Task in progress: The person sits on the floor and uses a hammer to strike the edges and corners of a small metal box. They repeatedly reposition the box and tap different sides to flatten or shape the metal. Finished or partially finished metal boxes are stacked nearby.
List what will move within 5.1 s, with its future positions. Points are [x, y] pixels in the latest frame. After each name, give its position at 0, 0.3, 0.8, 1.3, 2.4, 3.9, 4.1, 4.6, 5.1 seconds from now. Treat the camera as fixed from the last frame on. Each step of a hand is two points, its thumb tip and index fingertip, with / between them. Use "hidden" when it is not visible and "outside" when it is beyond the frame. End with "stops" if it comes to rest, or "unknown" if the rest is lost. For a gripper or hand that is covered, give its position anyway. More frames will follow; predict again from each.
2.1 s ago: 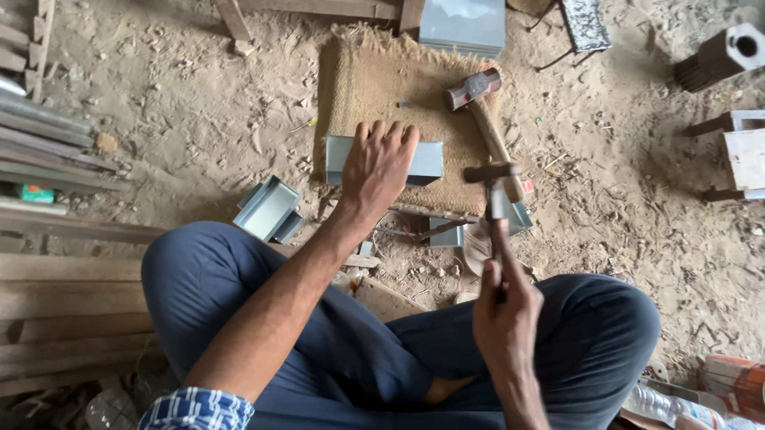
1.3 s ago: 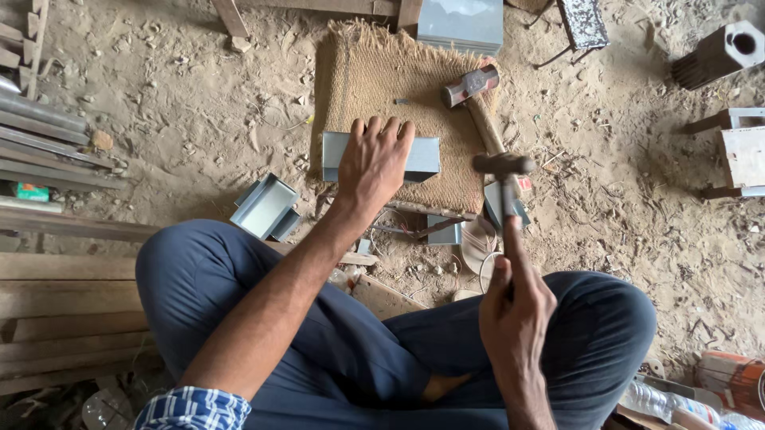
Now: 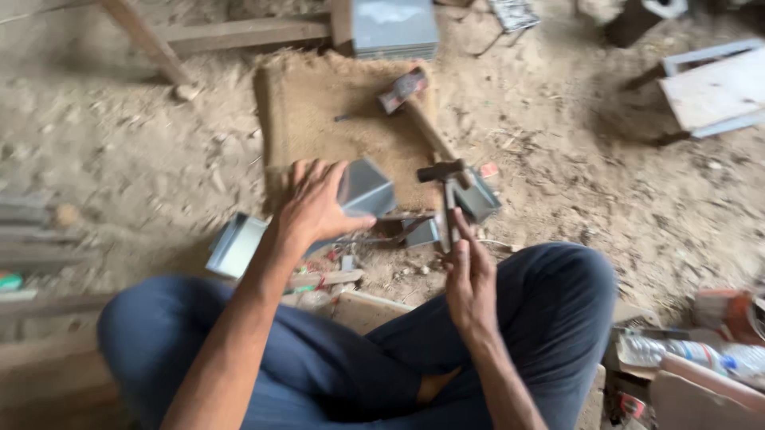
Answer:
grey sheet-metal box: [347, 201] [333, 169] [306, 168] [319, 160] [377, 154] [395, 155] [387, 156] [380, 159] [369, 155]
small ball-peen hammer: [451, 209] [453, 201] [460, 207] [456, 209] [447, 216] [467, 198] [502, 225] [461, 226] [475, 222]
left hand: [364, 228]/[342, 156] [356, 195]/[342, 155] [321, 174]/[313, 173] [329, 196]/[329, 163] [402, 198]/[359, 132] [409, 200]/[357, 128] [409, 198]/[357, 127] [405, 190]/[395, 176] [372, 174]/[398, 151]
right hand: [460, 247]/[457, 218] [459, 262]/[454, 213] [440, 263]/[448, 263] [440, 266]/[446, 265] [451, 260]/[451, 217] [485, 251]/[489, 204] [492, 264]/[509, 227] [469, 262]/[473, 227] [479, 262]/[487, 228]

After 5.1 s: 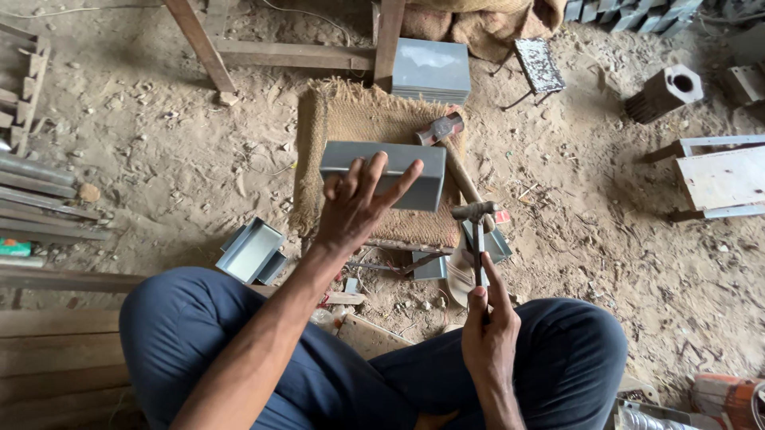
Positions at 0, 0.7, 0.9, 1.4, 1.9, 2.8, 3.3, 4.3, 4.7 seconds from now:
grey sheet-metal box: [384, 174] [382, 191] [382, 192] [380, 182] [365, 177] [366, 175] stops
small ball-peen hammer: [479, 248] [535, 232] [475, 229] [469, 243] [452, 243] [460, 233] [456, 239] [472, 247] [466, 245]
left hand: [383, 192]/[413, 173] [406, 214]/[392, 165] [408, 215]/[393, 166] [400, 186]/[384, 168] [370, 167]/[360, 171] [371, 167]/[364, 173] [371, 167]/[373, 180] [376, 169]/[374, 201] [406, 199]/[405, 167]
right hand: [481, 287]/[491, 256] [514, 279]/[541, 246] [462, 265]/[477, 229] [465, 284]/[480, 245] [453, 281]/[464, 248] [454, 274]/[470, 238] [448, 281]/[464, 246] [463, 288]/[483, 254] [456, 287]/[474, 249]

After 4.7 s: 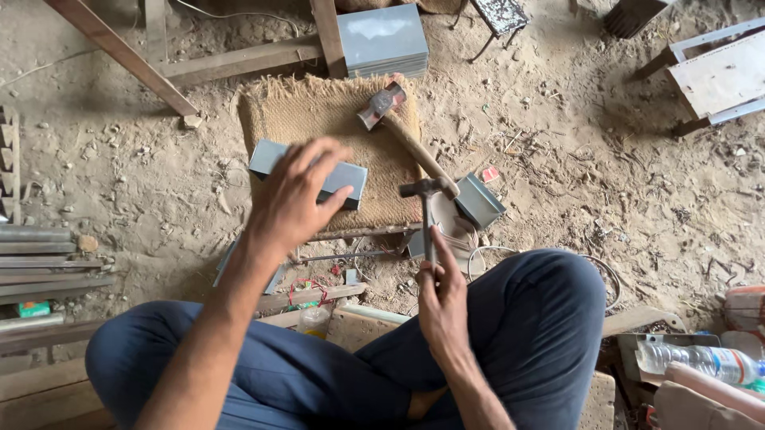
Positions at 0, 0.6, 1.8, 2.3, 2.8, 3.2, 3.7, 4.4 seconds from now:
grey sheet-metal box: [308, 174] [315, 206] [296, 185] [298, 188] [298, 186] [298, 186] [301, 187] [305, 187]
small ball-peen hammer: [428, 225] [438, 224] [416, 208] [415, 225] [413, 221] [411, 217] [387, 219] [389, 222]
left hand: [351, 191]/[343, 159] [325, 246]/[324, 169] [330, 208]/[297, 143] [330, 210]/[298, 146] [329, 209]/[297, 145] [332, 212]/[297, 145] [333, 209]/[300, 144] [337, 209]/[300, 144]
right hand: [426, 270]/[437, 228] [429, 268]/[445, 225] [410, 249]/[422, 209] [395, 260]/[416, 228] [377, 270]/[422, 231] [376, 267]/[422, 229] [386, 263]/[395, 226] [375, 277]/[404, 227]

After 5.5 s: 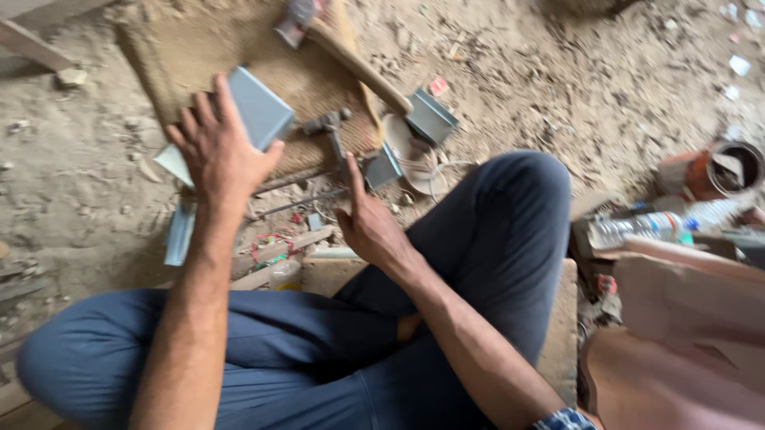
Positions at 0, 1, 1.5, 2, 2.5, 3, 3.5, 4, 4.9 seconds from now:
grey sheet-metal box: [234, 124] [233, 128] [234, 128] [224, 124] [223, 110] [216, 115] [218, 113] [205, 129] [281, 147]
small ball-peen hammer: [339, 150] [339, 153] [340, 154] [337, 164] [342, 168] [340, 171] [344, 173] [343, 174] [372, 126]
left hand: [277, 146]/[213, 74] [278, 151]/[214, 76] [277, 150]/[214, 76] [279, 143]/[190, 68] [289, 141]/[144, 84] [252, 129]/[169, 65] [277, 134]/[147, 87] [276, 132]/[232, 133] [297, 209]/[250, 99]
right hand: [338, 211]/[359, 152] [333, 216]/[356, 157] [335, 217]/[355, 158] [336, 222]/[349, 162] [339, 225]/[352, 167] [337, 226]/[352, 167] [341, 224]/[356, 169] [340, 225]/[356, 168] [397, 186]/[389, 137]

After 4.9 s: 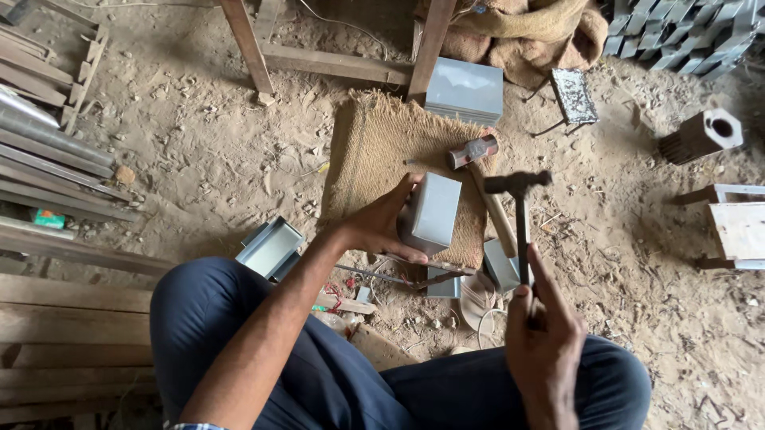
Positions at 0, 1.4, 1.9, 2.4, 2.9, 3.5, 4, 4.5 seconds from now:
grey sheet-metal box: [429, 214] [432, 215] [432, 214] [435, 215] [434, 216] [442, 232] [440, 201] [439, 201]
small ball-peen hammer: [522, 236] [561, 220] [589, 191] [515, 186] [505, 182] [511, 269] [496, 254] [508, 256]
left hand: [421, 265]/[421, 171] [417, 263]/[414, 177] [416, 261]/[417, 176] [418, 264]/[417, 179] [419, 265]/[417, 180] [430, 267]/[448, 188] [426, 223]/[447, 177] [446, 232]/[445, 167]
right hand: [520, 289]/[532, 251] [549, 289]/[568, 252] [567, 261]/[593, 231] [520, 251]/[531, 219] [504, 248]/[518, 213] [502, 305]/[520, 282] [493, 297]/[504, 270] [500, 297]/[514, 273]

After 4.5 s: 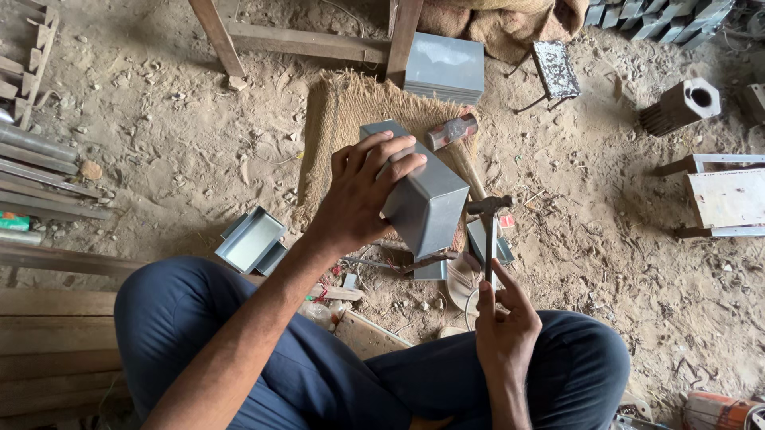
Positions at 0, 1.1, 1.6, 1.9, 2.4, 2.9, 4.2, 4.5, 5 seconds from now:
grey sheet-metal box: [417, 191] [375, 194] [376, 193] [372, 194] [373, 193] [373, 194] [395, 157] [402, 157] [402, 157]
small ball-peen hammer: [490, 244] [484, 245] [501, 244] [455, 244] [469, 241] [450, 212] [491, 234] [485, 231] [477, 228]
left hand: [426, 223]/[421, 155] [399, 220]/[396, 165] [397, 217]/[396, 166] [396, 217]/[396, 162] [397, 217]/[393, 162] [396, 221]/[391, 159] [409, 189]/[377, 126] stops
right hand: [483, 286]/[497, 261] [476, 295]/[493, 268] [484, 293]/[503, 267] [456, 288]/[468, 257] [463, 284]/[477, 255] [456, 257]/[468, 229] [475, 268]/[495, 244] [472, 269]/[485, 247] [464, 268]/[477, 243]

